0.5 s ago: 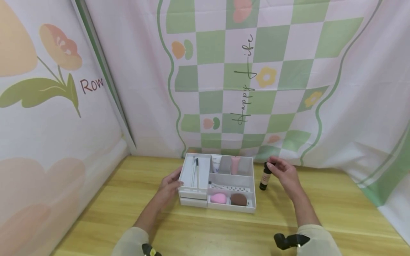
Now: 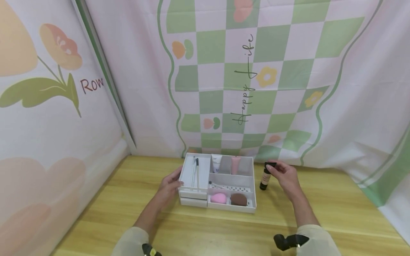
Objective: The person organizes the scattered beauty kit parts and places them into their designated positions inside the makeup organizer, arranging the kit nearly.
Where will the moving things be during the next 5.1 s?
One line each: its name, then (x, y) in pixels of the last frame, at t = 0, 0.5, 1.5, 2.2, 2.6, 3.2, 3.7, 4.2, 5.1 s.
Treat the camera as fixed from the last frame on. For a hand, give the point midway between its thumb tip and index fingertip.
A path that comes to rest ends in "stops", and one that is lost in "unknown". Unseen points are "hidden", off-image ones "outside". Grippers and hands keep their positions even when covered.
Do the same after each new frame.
black and beige cosmetic tube: (266, 176) (266, 176) (266, 176) (267, 175) (267, 172) (267, 167) (265, 163) (260, 160) (252, 161)
right hand: (276, 164) (276, 165) (278, 164) (278, 163) (278, 160) (278, 155) (276, 150) (270, 148) (262, 149)

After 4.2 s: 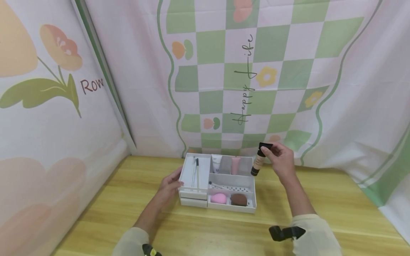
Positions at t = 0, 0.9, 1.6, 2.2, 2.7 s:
black and beige cosmetic tube: (259, 160) (252, 161) (249, 168) stops
right hand: (270, 148) (262, 149) (258, 160) stops

